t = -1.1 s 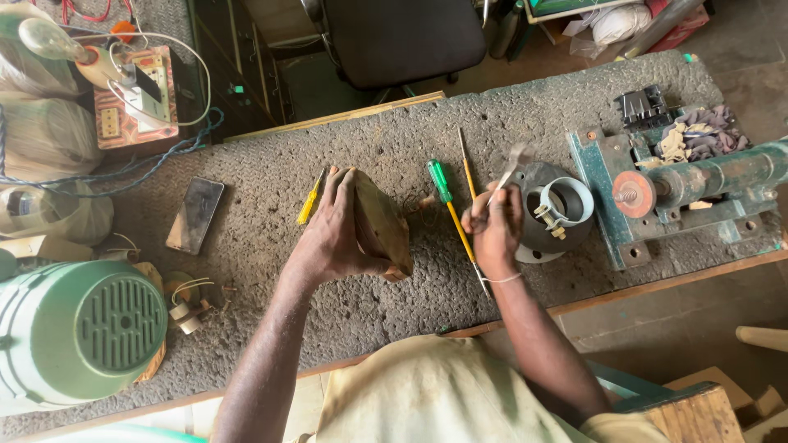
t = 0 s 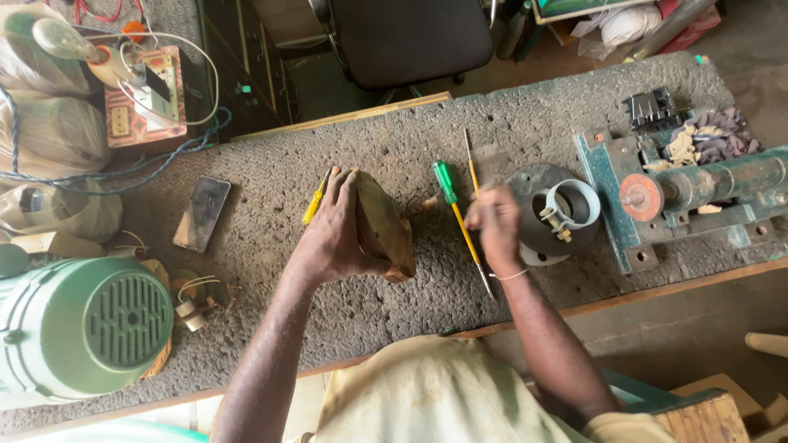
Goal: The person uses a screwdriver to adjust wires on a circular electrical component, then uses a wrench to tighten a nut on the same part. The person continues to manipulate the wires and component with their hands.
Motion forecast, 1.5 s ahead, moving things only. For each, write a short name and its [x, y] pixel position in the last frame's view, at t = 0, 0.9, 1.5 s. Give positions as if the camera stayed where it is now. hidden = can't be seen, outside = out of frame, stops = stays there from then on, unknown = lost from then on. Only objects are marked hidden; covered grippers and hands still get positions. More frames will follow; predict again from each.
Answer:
silver metal wrench: [489, 180] [513, 178] [511, 177]

